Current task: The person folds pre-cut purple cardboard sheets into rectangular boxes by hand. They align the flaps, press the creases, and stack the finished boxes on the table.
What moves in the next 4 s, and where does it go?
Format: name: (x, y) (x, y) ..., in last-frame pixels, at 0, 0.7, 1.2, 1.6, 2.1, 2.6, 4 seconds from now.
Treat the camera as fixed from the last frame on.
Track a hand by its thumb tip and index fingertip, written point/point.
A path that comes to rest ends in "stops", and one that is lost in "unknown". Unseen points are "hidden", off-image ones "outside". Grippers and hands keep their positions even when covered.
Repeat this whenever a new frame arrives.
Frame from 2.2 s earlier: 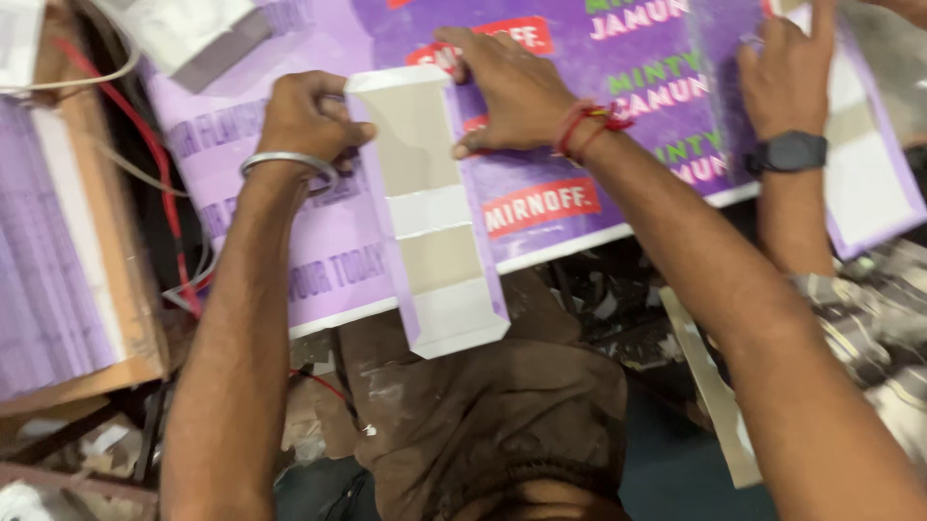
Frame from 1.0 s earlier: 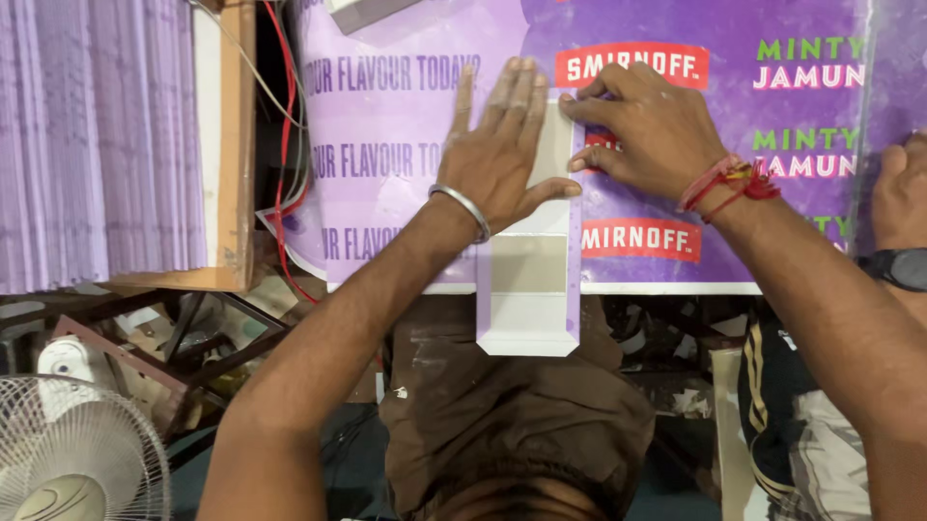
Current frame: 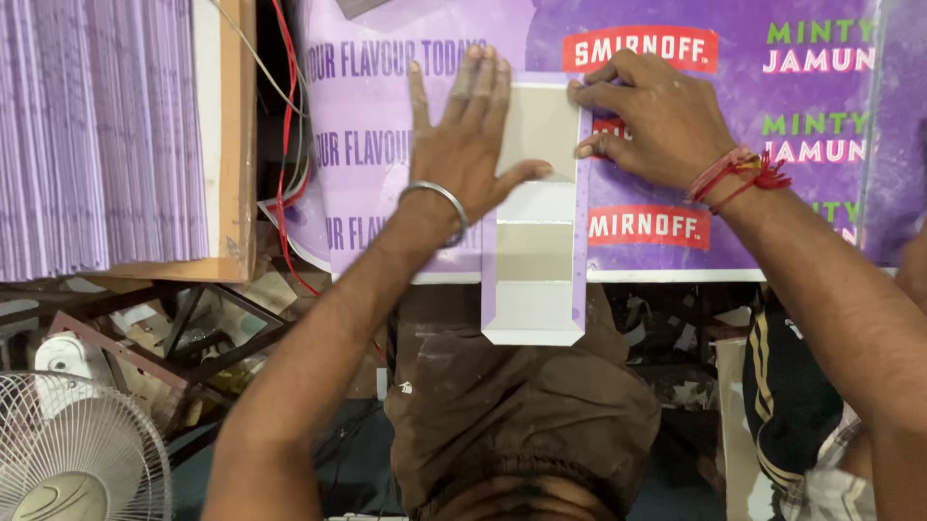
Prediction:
purple-edged cardboard box cover with grey and white panels: (536, 207) (520, 220) (567, 159) (577, 203) (579, 236) (577, 231) (576, 228)
left hand: (552, 168)/(512, 70) (499, 312)/(451, 273) (401, 210)/(323, 164) (570, 288)/(542, 204) (540, 266)/(513, 246) (555, 236)/(531, 234) (539, 158)/(566, 28)
right hand: (583, 158)/(581, 100) (576, 126)/(587, 97) (701, 155)/(730, 138) (594, 311)/(607, 291) (591, 200)/(609, 153) (601, 198)/(604, 154) (603, 199)/(647, 115)

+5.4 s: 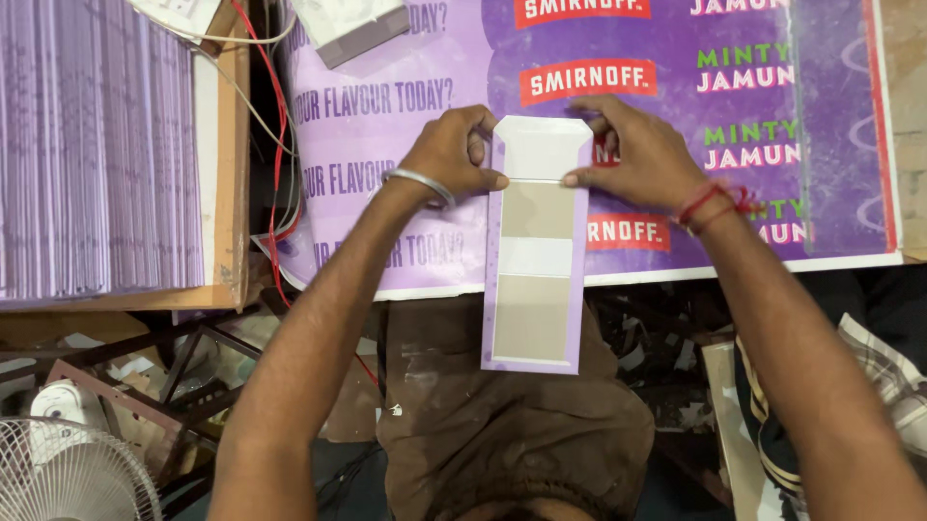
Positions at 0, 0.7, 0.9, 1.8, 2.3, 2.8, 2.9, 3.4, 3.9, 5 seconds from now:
purple-edged cardboard box cover with grey and white panels: (536, 249) (528, 261) (522, 254) (547, 257) (536, 253) (551, 271) (590, 259) outside outside outside
left hand: (502, 187)/(491, 142) (498, 184)/(476, 170) (560, 198)/(535, 102) (532, 296)/(501, 205) (531, 454)/(521, 380) (524, 343)/(508, 323) (533, 340)/(519, 318) (475, 105)/(463, 97) (496, 98)/(478, 90) (497, 102)/(480, 95)
right hand: (562, 188)/(576, 113) (549, 178)/(557, 167) (552, 162)/(559, 154) (549, 228)/(557, 167) (546, 227)/(551, 167) (587, 261)/(611, 211) (620, 269)/(628, 229) (898, 4)/(851, 32) outside outside

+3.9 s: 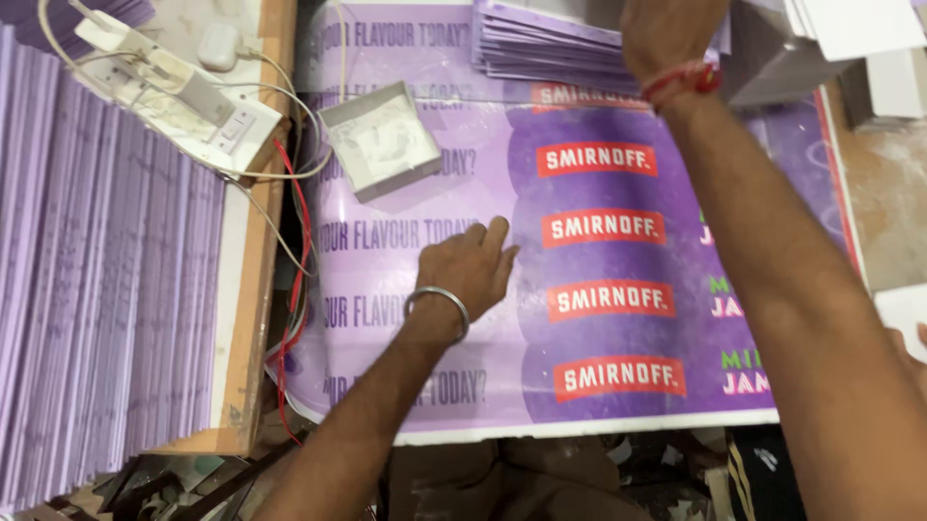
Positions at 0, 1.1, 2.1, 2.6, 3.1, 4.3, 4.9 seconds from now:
purple-edged cardboard box cover with grey and white panels: (587, 12) (582, 34) (619, 9) stops
right hand: (634, 4)/(630, 8) (556, 68)/(560, 24) (519, 225)/(518, 177) (566, 311)/(566, 315) (560, 303)/(567, 306) (548, 326)/(553, 327) (545, 325)/(551, 324)

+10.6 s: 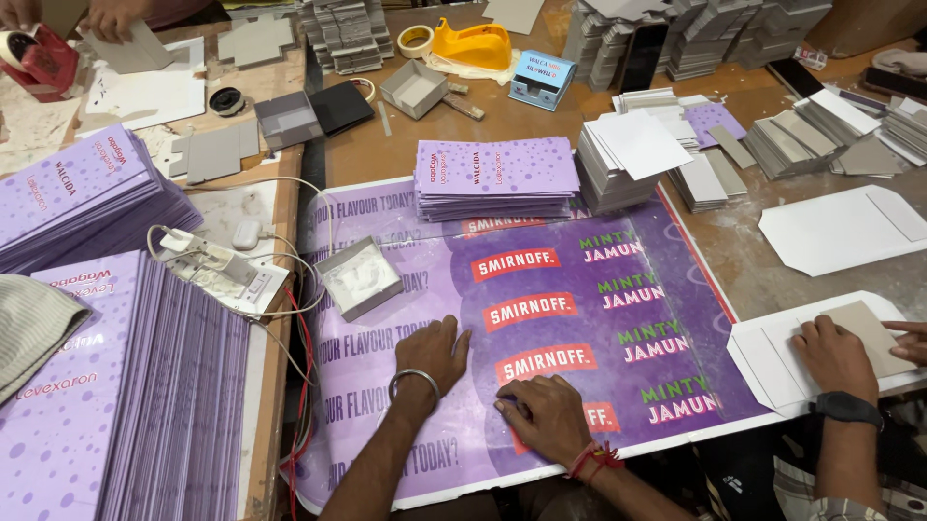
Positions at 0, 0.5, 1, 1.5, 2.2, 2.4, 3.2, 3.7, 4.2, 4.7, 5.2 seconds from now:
right hand: (498, 405)/(505, 399) (500, 403)/(503, 383) (499, 401)/(504, 376) (499, 401)/(503, 387) (499, 403)/(504, 388) (498, 403)/(502, 389) (497, 408)/(502, 391) stops

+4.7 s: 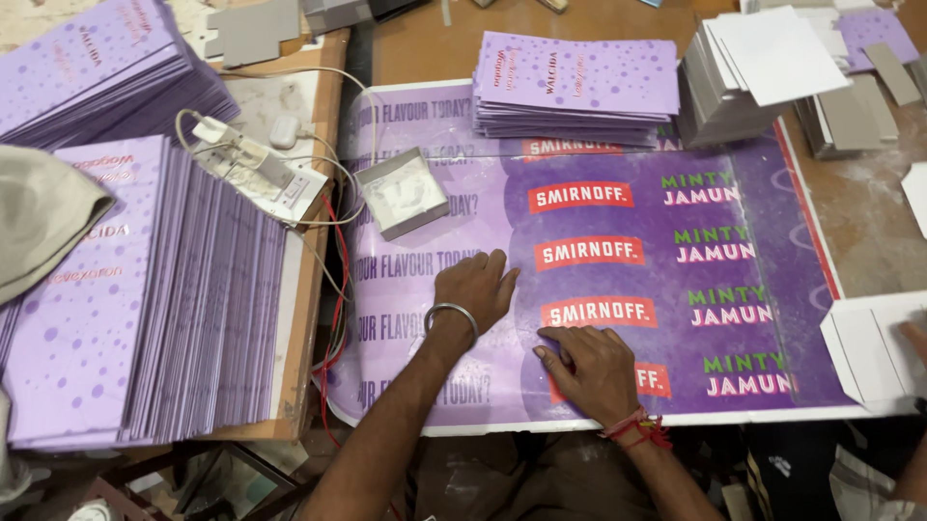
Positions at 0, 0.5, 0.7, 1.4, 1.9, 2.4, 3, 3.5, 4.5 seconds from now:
white-backed box cover sheet with cut corners: (879, 353) (879, 353) (879, 353) (879, 353) (879, 353) (879, 353) (879, 353) (604, 234) (595, 333)
left hand: (516, 272)/(496, 273) (512, 268)/(491, 270) (512, 268)/(491, 270) (506, 266)/(492, 265) (506, 261)/(493, 261) (506, 260)/(493, 261) (505, 260)/(492, 260) (511, 259)/(491, 264) (512, 273)/(515, 260)
right hand: (539, 350)/(545, 335) (535, 350)/(541, 335) (532, 349)/(540, 333) (532, 348)/(540, 332) (532, 347)/(540, 331) (532, 346)/(540, 330) (532, 346)/(540, 330) (535, 343)/(541, 325) (519, 400)/(521, 378)

